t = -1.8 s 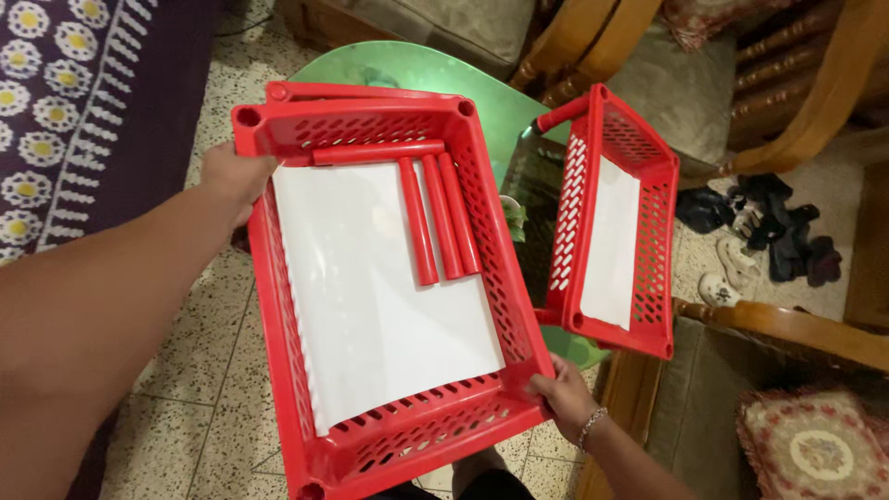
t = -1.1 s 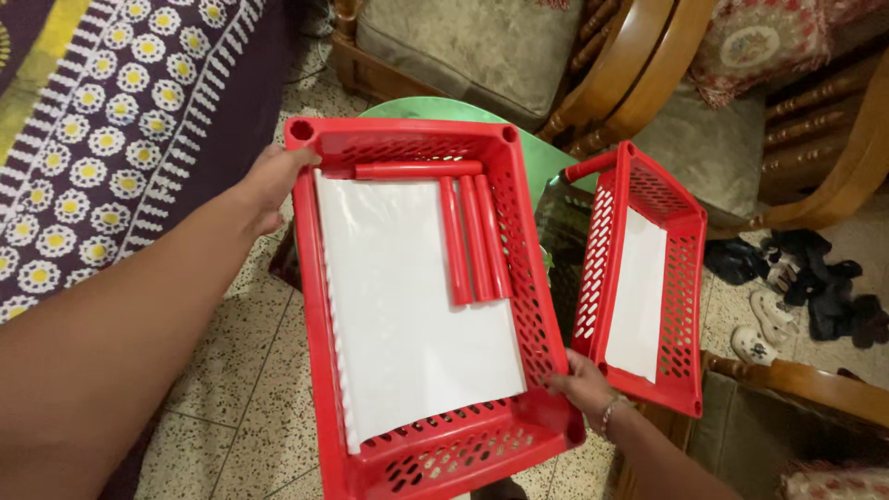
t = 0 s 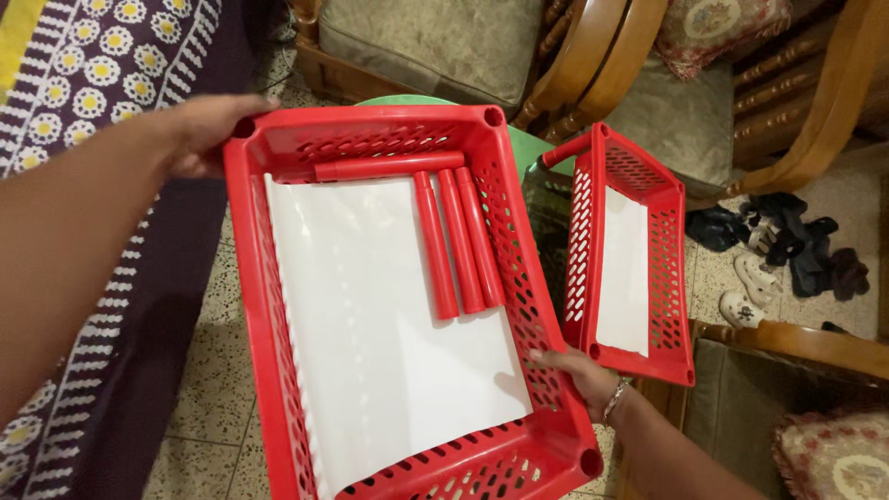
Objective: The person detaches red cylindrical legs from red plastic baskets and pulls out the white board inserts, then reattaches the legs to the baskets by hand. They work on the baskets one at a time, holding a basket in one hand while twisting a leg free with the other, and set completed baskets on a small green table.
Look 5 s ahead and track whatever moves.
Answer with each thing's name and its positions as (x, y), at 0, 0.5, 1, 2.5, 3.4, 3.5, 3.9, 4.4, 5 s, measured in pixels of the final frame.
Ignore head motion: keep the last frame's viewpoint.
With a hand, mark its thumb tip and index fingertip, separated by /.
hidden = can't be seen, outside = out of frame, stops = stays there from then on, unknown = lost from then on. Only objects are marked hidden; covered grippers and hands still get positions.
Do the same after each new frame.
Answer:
red plastic basket with white liner: (400, 312) (401, 314) (384, 311) (371, 332) (381, 302) (373, 329) (368, 446) outside outside
red cylindrical leg: (479, 237) (476, 240) (449, 240) (399, 265) (356, 229) (347, 254) (316, 371) outside outside
red cylindrical leg: (460, 240) (455, 243) (427, 245) (376, 267) (328, 238) (320, 269) (287, 419) outside outside
left hand: (271, 104)/(272, 133) (393, 128)/(355, 109) (491, 124)/(426, 107) (449, 131)/(436, 140) (237, 432)/(241, 385) outside/(258, 450) outside outside outside
right hand: (537, 359)/(525, 354) (540, 381)/(531, 355) (517, 392)/(498, 360) (493, 403)/(476, 373) (531, 310)/(500, 291) (523, 303)/(493, 289) (473, 296)/(462, 294) outside outside

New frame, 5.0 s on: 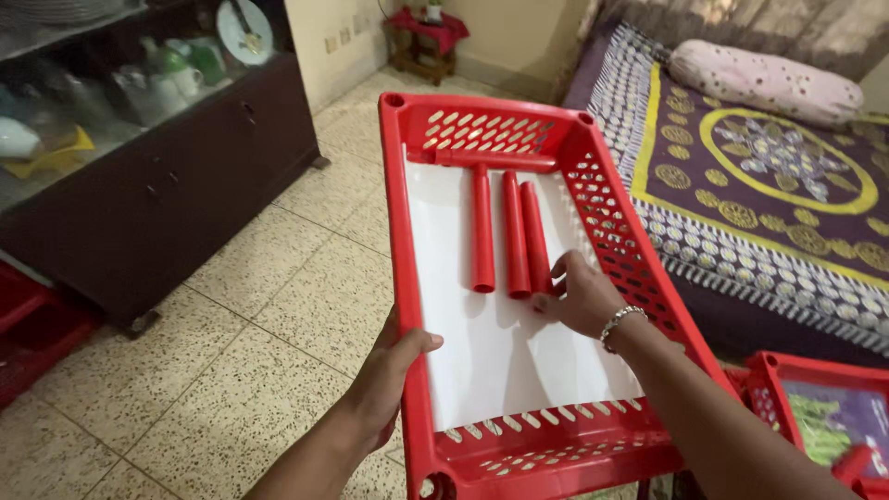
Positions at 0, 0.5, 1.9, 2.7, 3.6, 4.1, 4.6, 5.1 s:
red plastic basket with white liner: (521, 292) (435, 237) (653, 165) (573, 197) (512, 132) (430, 110) (444, 136) (412, 105)
red cylindrical leg: (535, 239) hidden outside (755, 274) (661, 240) (658, 219) (600, 198) (577, 195)
red cylindrical leg: (515, 235) (419, 183) (574, 136) (556, 170) (589, 128) (445, 86) (423, 86) (399, 85)
left hand: (435, 338)/(438, 308) (355, 277)/(362, 277) (501, 130)/(536, 124) (441, 163)/(458, 178) (530, 194)/(545, 185) (447, 176)/(434, 126) (432, 196)/(433, 142) (510, 197)/(553, 126)
right hand: (532, 299)/(557, 275) (557, 267)/(583, 265) outside (683, 256)/(675, 235) (591, 228)/(590, 184) (650, 132)/(634, 133) (605, 114)/(585, 124) (588, 103)/(549, 105)

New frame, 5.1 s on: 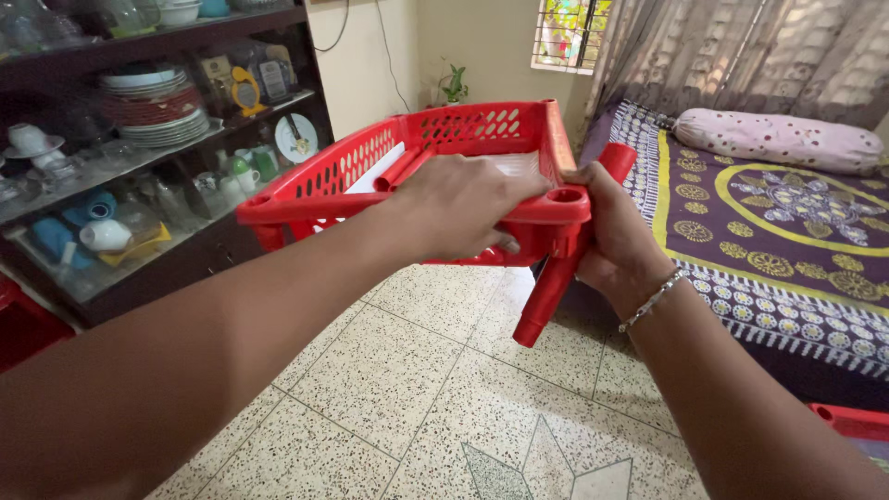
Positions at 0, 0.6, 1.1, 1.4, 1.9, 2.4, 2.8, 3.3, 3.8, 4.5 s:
red plastic basket with white liner: (424, 183) (445, 188) (489, 205) (508, 214) (540, 220) (516, 215) (517, 218) (517, 226) (535, 223) (551, 229)
red cylindrical leg: (572, 247) (595, 256) (653, 246) (666, 239) (709, 269) (650, 296) (637, 260) (649, 283) (671, 296) (688, 296)
left hand: (510, 251)/(541, 190) (523, 190)/(556, 97) (573, 178)/(600, 85) (593, 192)/(624, 98) (639, 202)/(679, 102) (603, 223)/(649, 132) (599, 218)/(647, 125) (608, 231)/(664, 132) (625, 232)/(697, 126) (636, 237)/(707, 139)
right hand: (569, 170)/(538, 175) (595, 207)/(602, 185) (616, 210)/(640, 160) (634, 211)/(661, 175) (715, 189)/(690, 208) (680, 226)/(650, 249) (635, 294)/(623, 310) (673, 285)/(632, 332) (705, 282)/(652, 335) (722, 280)/(669, 338)

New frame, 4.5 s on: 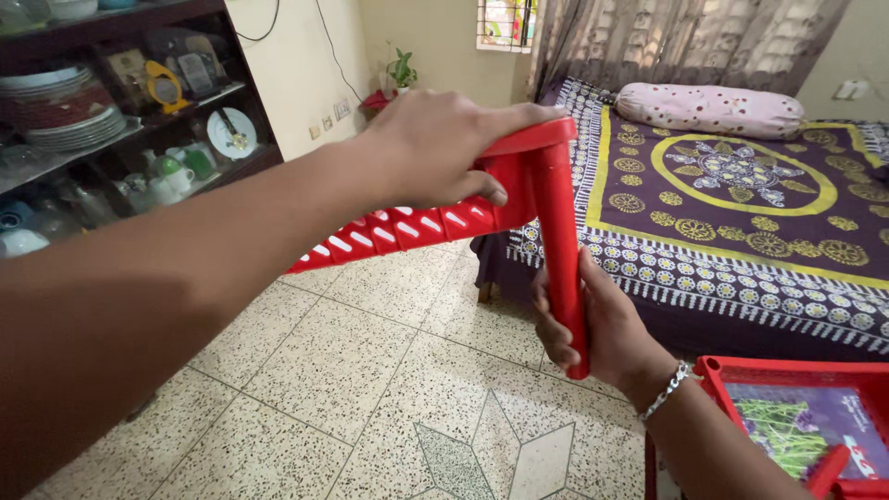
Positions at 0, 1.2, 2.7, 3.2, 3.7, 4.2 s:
red plastic basket with white liner: (424, 208) (417, 233) (415, 233) (396, 204) (392, 189) (445, 215)
red cylindrical leg: (563, 264) (555, 374) hidden hidden (542, 217) (601, 257)
red cylindrical leg: hidden (367, 208) (379, 195) (482, 113) (470, 256) (492, 243)
left hand: (503, 211)/(556, 112) (308, 220)/(282, 190) (361, 298)/(374, 271) (341, 246)/(357, 228) (354, 205)/(386, 220) (359, 189)/(397, 221)
right hand: (591, 246)/(547, 305) (560, 259)/(539, 263) (408, 255)/(415, 228) (524, 69)/(530, 66) (447, 295)/(443, 220) (461, 253)/(466, 216)

